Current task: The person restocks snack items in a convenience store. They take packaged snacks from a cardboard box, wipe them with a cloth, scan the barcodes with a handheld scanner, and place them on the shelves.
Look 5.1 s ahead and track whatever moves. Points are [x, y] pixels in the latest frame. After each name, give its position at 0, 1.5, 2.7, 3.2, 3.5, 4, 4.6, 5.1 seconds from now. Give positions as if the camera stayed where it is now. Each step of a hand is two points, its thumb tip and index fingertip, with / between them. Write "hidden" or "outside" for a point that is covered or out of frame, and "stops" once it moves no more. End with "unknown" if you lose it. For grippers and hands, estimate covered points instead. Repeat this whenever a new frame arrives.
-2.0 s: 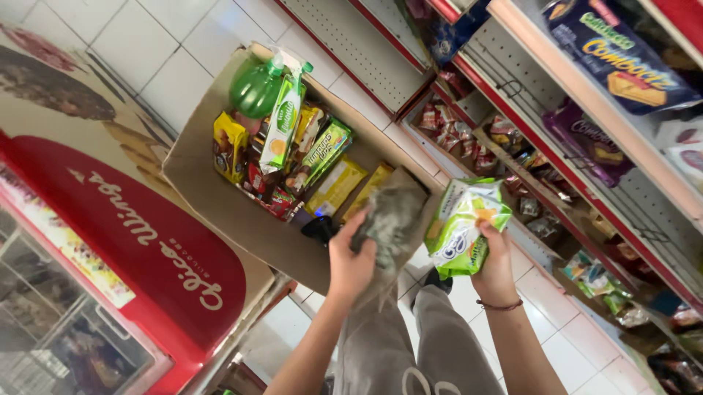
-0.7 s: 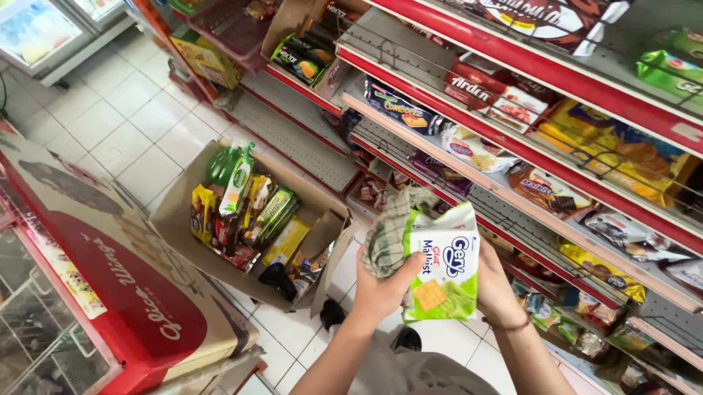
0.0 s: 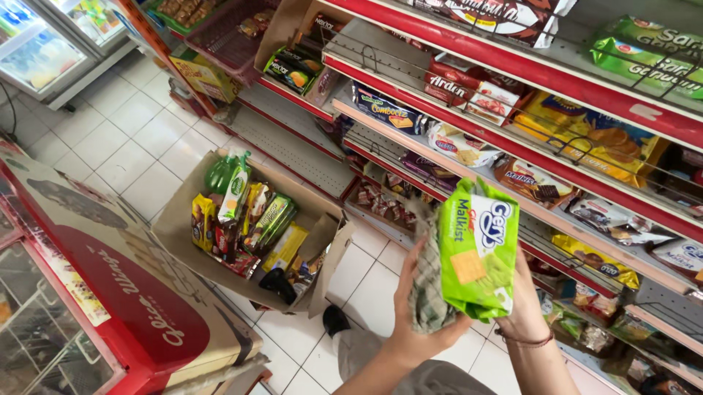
green and white Gery Malkist cracker pack: [479, 250] [356, 229] [308, 234] [360, 219] [437, 235] [587, 311] outside [679, 349]
grey-green checked cloth: [428, 274] [311, 265] [287, 233] [287, 233] [287, 233] [287, 233] hidden hidden
black handheld barcode scanner: [278, 284] [278, 284] [301, 289] [276, 224] [363, 278] [534, 371] [548, 344] [584, 306]
left hand: [474, 317]/[432, 249] [302, 246]/[298, 247] [315, 286]/[316, 296] [240, 256]/[276, 252] [362, 306]/[362, 268] outside/[532, 372] [575, 389]/[570, 326] [572, 360]/[625, 318]
right hand: [496, 250]/[494, 224] [375, 215]/[357, 217] [319, 236]/[325, 224] [378, 230]/[379, 208] [461, 257]/[463, 223] [608, 348]/[621, 306] outside outside

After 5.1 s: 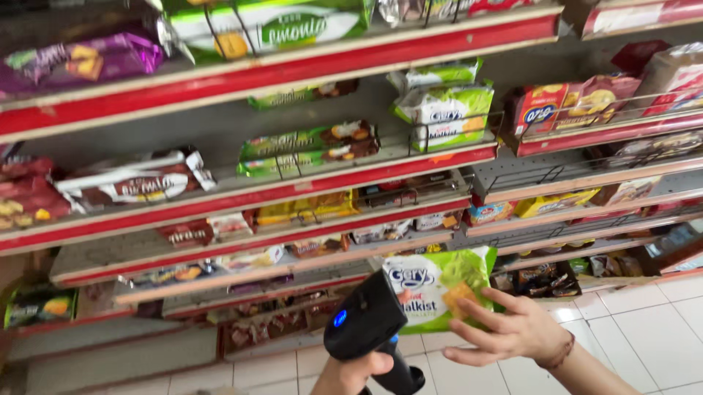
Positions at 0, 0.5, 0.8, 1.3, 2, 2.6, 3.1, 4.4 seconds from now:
green and white Gery Malkist cracker pack: [437, 290] [427, 251] [461, 196] [472, 122] [458, 118] [450, 114] [450, 114] [452, 120]
black handheld barcode scanner: [366, 318] [367, 301] [404, 248] [438, 165] [440, 151] [437, 150] [432, 148] [440, 136]
left hand: [383, 365]/[399, 298] [404, 272]/[362, 235] [411, 265]/[416, 222] [453, 191]/[439, 141] [462, 173]/[420, 123] [453, 169]/[447, 146] [450, 171]/[441, 145] [450, 159]/[430, 114]
right hand: [464, 332]/[445, 349] [447, 285]/[487, 219] [482, 226]/[507, 197] [498, 141]/[519, 106] [493, 112]/[500, 92] [486, 105]/[495, 92] [485, 110]/[493, 102] [497, 112]/[499, 93]

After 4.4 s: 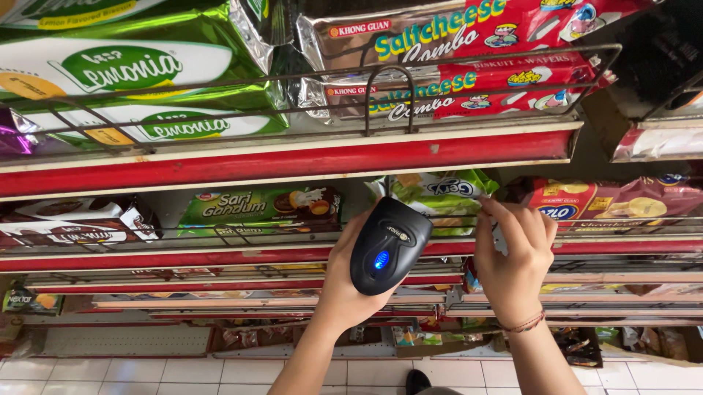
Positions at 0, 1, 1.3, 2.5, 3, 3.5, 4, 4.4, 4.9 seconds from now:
green and white Gery Malkist cracker pack: [439, 197] [423, 243] stops
black handheld barcode scanner: [389, 247] [327, 334] [261, 393] outside outside outside outside outside outside
left hand: [406, 265]/[390, 211] [356, 342]/[337, 325] [288, 393]/[281, 392] outside outside outside outside outside outside
right hand: [483, 213]/[486, 195] [369, 312]/[364, 296] [287, 362]/[276, 350] outside outside [174, 393]/[171, 393] outside outside outside/[136, 391]

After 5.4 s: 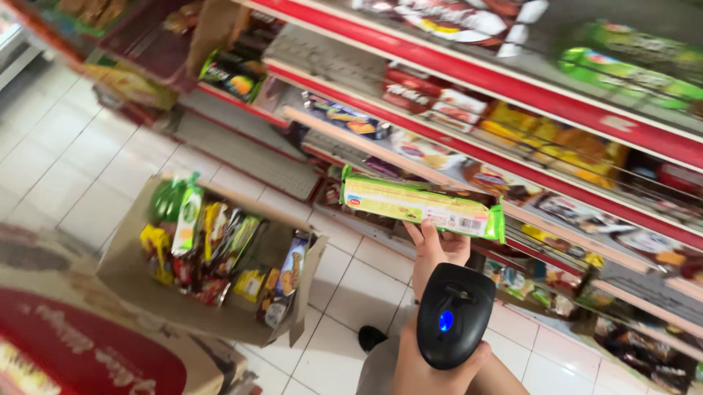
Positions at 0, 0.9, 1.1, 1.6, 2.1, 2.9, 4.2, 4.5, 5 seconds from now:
black handheld barcode scanner: [454, 315] outside hidden outside outside outside [487, 232] [325, 306] [232, 300]
green Sari Gandum biscuit pack: [422, 207] [628, 223] [627, 210] [685, 219] [669, 170] [653, 101] [665, 97] stops
left hand: [483, 352]/[464, 305] [559, 302]/[517, 215] [630, 295]/[626, 205] [644, 298]/[603, 171] [633, 264]/[569, 163] [602, 154]/[572, 113] [460, 236]/[449, 236] [356, 287]/[359, 298] [283, 294]/[282, 299]
right hand: [429, 224]/[447, 212] [555, 248]/[564, 233] [579, 257]/[614, 230] outside outside outside [560, 197]/[572, 174] [366, 235]/[356, 224] [296, 265]/[287, 261]

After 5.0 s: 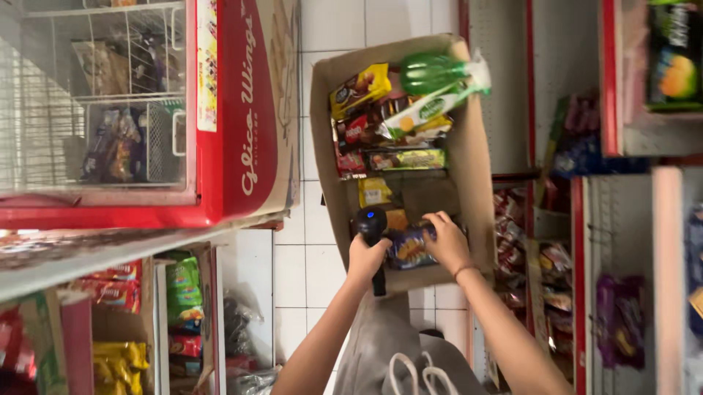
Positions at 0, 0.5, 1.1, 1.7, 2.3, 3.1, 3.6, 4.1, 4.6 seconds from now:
black handheld barcode scanner: [371, 225] [384, 183] [378, 196] [360, 215] stops
green Sari Gandum biscuit pack: [409, 159] [422, 154] [426, 164] [478, 192] [545, 267] outside outside outside outside
brown cardboard piece: hidden hidden hidden hidden [469, 277] outside outside outside outside
left hand: [389, 241]/[382, 239] [398, 222]/[384, 186] [402, 227]/[397, 203] [428, 214]/[418, 217] [461, 304]/[457, 286] outside outside outside outside
right hand: [426, 233]/[425, 219] [432, 175]/[423, 154] [436, 186]/[435, 171] [476, 234]/[472, 208] [512, 302]/[536, 261] outside outside outside outside

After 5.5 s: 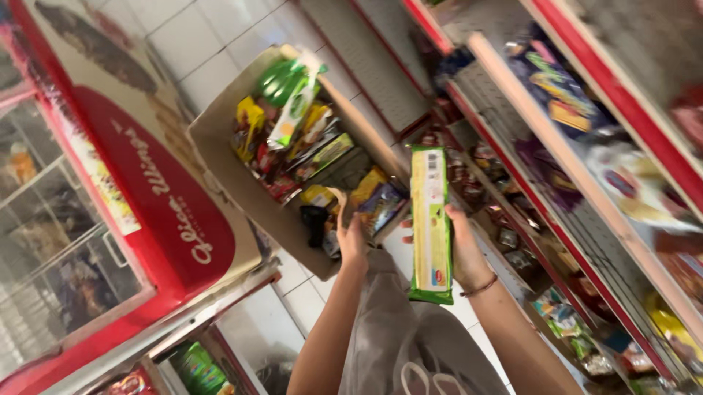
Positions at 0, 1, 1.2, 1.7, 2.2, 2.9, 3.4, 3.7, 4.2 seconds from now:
grey-green checked cloth: [349, 172] [370, 156] [364, 144] [414, 159] [460, 199] [511, 359] [554, 321] [439, 169] [360, 168]
green Sari Gandum biscuit pack: [429, 224] [412, 152] [416, 156] [428, 161] [445, 217] [580, 281] [508, 256] [461, 277] [394, 182]
brown cardboard piece: [342, 214] [372, 199] [372, 199] [372, 199] [372, 199] [372, 199] [372, 199] [372, 199] hidden
left hand: [356, 214]/[349, 205] [373, 168]/[366, 157] [370, 151]/[361, 147] [430, 194]/[413, 151] [468, 242]/[472, 205] outside/[516, 357] [565, 374]/[580, 335] [444, 203]/[428, 166] [331, 175]/[326, 171]
right hand: [450, 207]/[414, 207] [418, 140]/[410, 139] [421, 146]/[417, 142] [444, 171]/[439, 160] [460, 224]/[457, 191] [605, 304]/[600, 233] [553, 274]/[518, 255] [481, 257]/[454, 243] [413, 178]/[384, 169]

